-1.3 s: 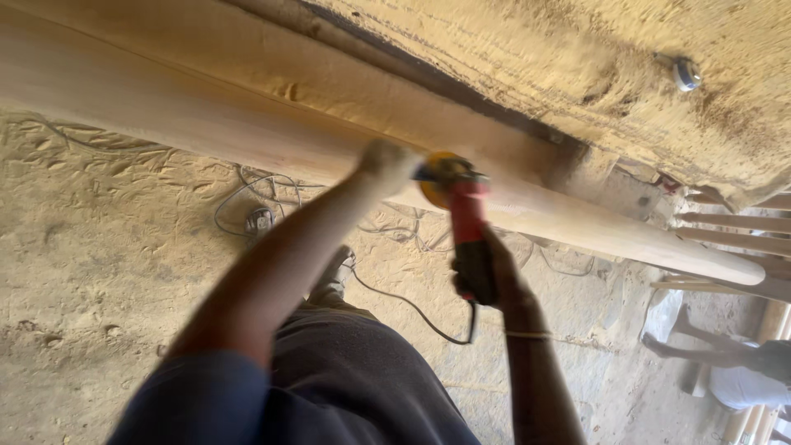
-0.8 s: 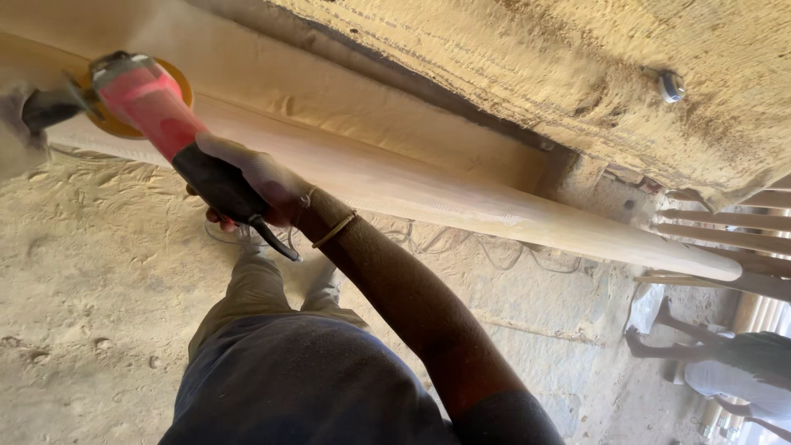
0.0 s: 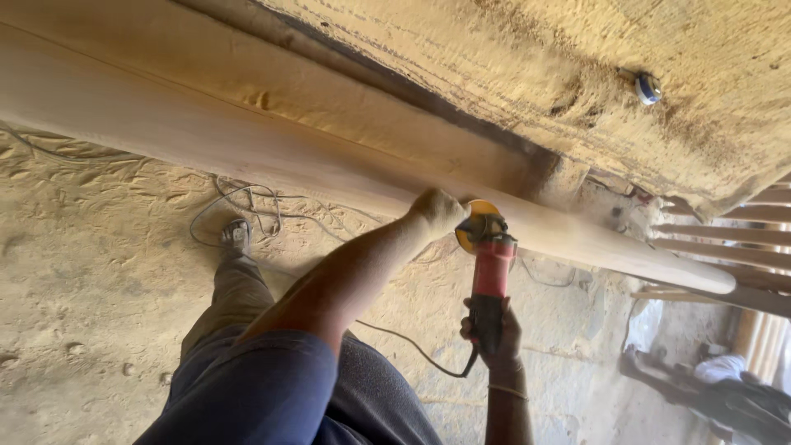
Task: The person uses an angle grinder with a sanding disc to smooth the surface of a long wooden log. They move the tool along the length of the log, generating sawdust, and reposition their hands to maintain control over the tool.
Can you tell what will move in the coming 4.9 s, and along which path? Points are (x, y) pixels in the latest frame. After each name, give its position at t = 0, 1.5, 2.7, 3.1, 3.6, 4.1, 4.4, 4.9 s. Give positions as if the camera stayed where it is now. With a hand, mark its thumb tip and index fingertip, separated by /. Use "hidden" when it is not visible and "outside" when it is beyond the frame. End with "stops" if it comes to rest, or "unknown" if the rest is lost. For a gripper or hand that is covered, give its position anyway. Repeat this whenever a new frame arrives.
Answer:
red and black angle grinder with yellow sanding disc: (492, 269) (437, 265) (155, 158) (399, 225) (432, 253) (86, 162) (250, 214) (460, 264)
left hand: (450, 210)/(449, 207) (390, 209)/(370, 230) (36, 159)/(25, 168) (337, 178)/(325, 182) (386, 196)/(378, 198) outside (158, 190)/(152, 199) (422, 203)/(420, 201)
right hand: (513, 299)/(471, 299) (451, 295)/(432, 295) (188, 184)/(190, 180) (419, 245)/(397, 261) (448, 278)/(420, 282) (114, 189)/(142, 174) (275, 249)/(275, 233) (475, 286)/(443, 289)

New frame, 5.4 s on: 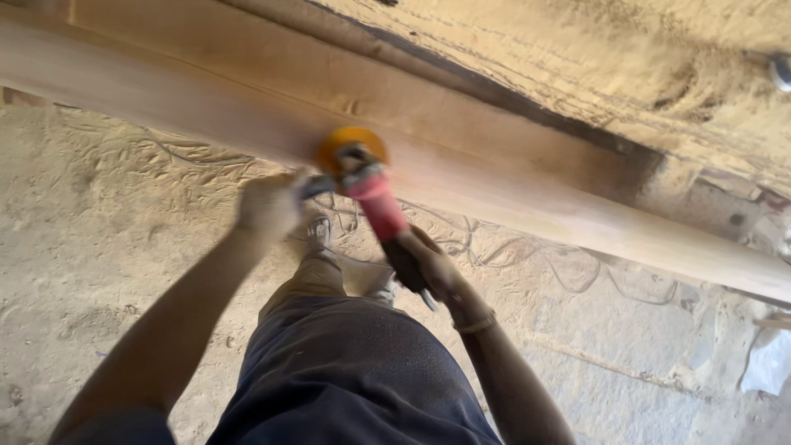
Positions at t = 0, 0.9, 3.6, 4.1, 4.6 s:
red and black angle grinder with yellow sanding disc: (379, 208) (526, 243) (360, 175) (533, 270) (257, 154)
left hand: (300, 186)/(307, 167) (478, 181)/(485, 174) (288, 144)/(292, 144) (488, 203)/(486, 206) (183, 144)/(177, 152)
right hand: (402, 235)/(392, 229) (554, 285)/(510, 285) (397, 219)/(374, 226) (544, 312)/(510, 305) (299, 187)/(291, 184)

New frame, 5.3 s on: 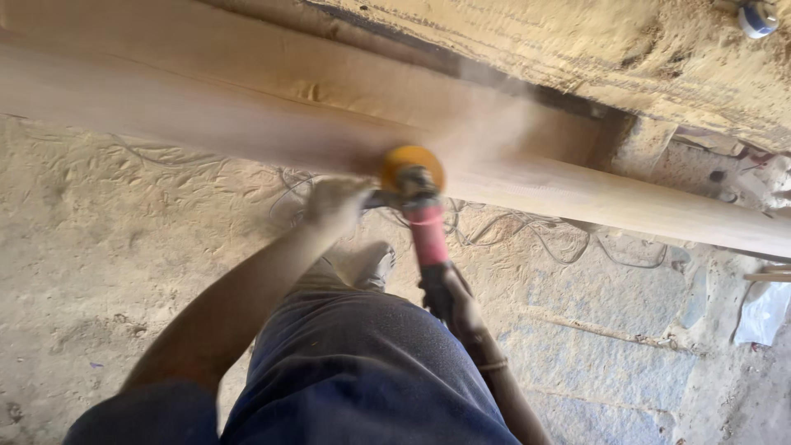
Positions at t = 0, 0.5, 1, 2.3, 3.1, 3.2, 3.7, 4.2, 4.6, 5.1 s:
red and black angle grinder with yellow sanding disc: (426, 231) (459, 232) (170, 173) (486, 252) (427, 261) (459, 273) (564, 293) (607, 290) (505, 247) (428, 197)
left hand: (360, 187)/(367, 183) (398, 182)/(397, 184) (109, 198)/(99, 201) (444, 201)/(438, 206) (362, 234)/(361, 225) (392, 235)/(396, 228) (506, 241)/(506, 236) (566, 231)/(547, 238) (436, 206)/(442, 203) (359, 182)/(351, 178)
right hand: (447, 271)/(427, 267) (475, 265)/(448, 263) (215, 195)/(223, 189) (479, 275)/(466, 277) (435, 283)/(443, 283) (466, 294)/(468, 295) (572, 312)/(552, 312) (615, 305)/(588, 313) (515, 268)/(500, 275) (446, 218)/(438, 240)

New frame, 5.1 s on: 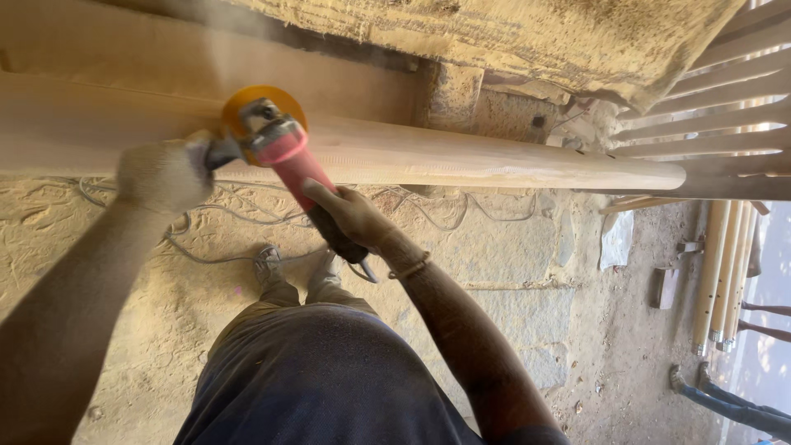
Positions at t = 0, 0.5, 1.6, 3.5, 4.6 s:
red and black angle grinder with yellow sanding disc: (298, 171) (451, 212) (376, 194) (206, 105) (247, 156)
left hand: (215, 162)/(206, 159) (382, 180)/(385, 178) (294, 180)/(290, 173) unknown
right hand: (316, 188)/(319, 216) (466, 219)/(452, 244) (395, 206)/(385, 230) (262, 124)/(240, 170) (321, 182)/(294, 188)

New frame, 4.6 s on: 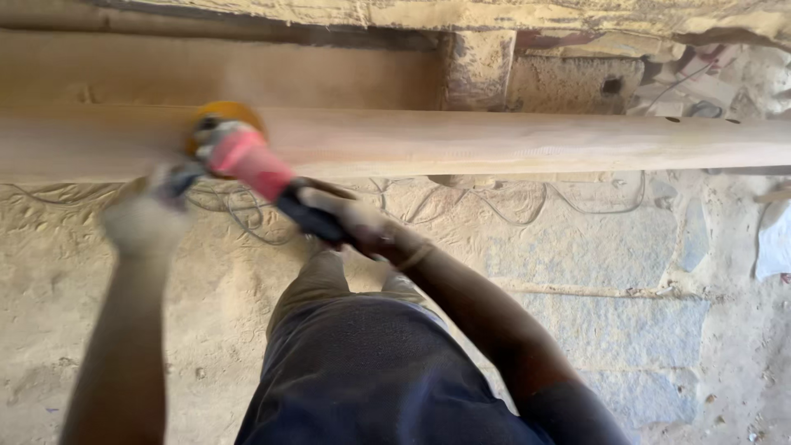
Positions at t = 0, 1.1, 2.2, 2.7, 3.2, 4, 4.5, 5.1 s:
red and black angle grinder with yellow sanding disc: (260, 169) (498, 220) (329, 229) (412, 245) (496, 257) (516, 251) (343, 221) (418, 216)
left hand: (185, 176)/(178, 187) (440, 162)/(430, 168) (264, 219)/(255, 223) (339, 226)/(342, 209) (431, 208)/(437, 196) (452, 198)/(459, 195) (280, 219)/(277, 225) (343, 202)/(343, 199)
right hand: (311, 192)/(302, 198) (508, 245)/(487, 248) (343, 267)/(363, 242) (417, 269)/(426, 264) (500, 276)/(488, 279) (521, 270)/(510, 272) (358, 251)/(381, 240) (435, 245)/(441, 242)

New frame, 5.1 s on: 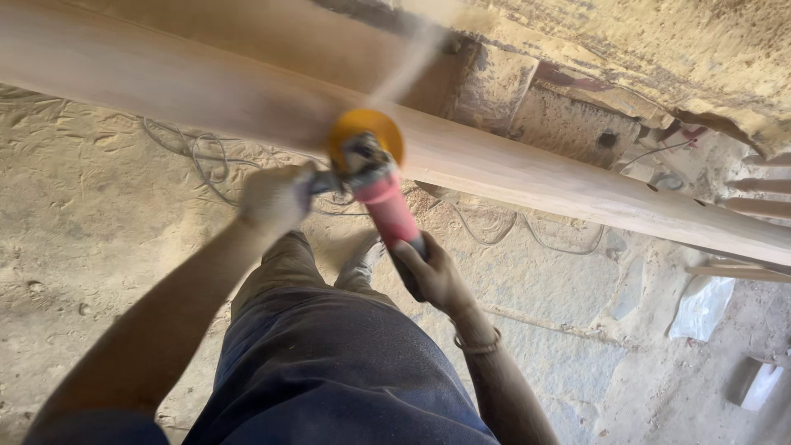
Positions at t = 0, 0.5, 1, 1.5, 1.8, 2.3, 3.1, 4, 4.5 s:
red and black angle grinder with yellow sanding disc: (388, 210) (554, 259) (452, 224) (389, 181) (517, 239) (641, 281) (383, 132) (636, 249) (338, 123)
left hand: (312, 178)/(312, 175) (511, 194)/(501, 196) (378, 177)/(382, 176) (299, 142)/(293, 148) (441, 189)/(444, 186) (588, 217)/(586, 208) (286, 115)/(274, 111) (571, 183)/(571, 179) (246, 107)/(240, 102)
right hand: (399, 245)/(405, 241) (559, 286)/(530, 292) (465, 255)/(451, 257) (408, 214)/(396, 222) (536, 269)/(510, 281) (656, 310)/(618, 318) (436, 165)/(404, 196) (670, 294)/(622, 294) (395, 157)/(368, 190)

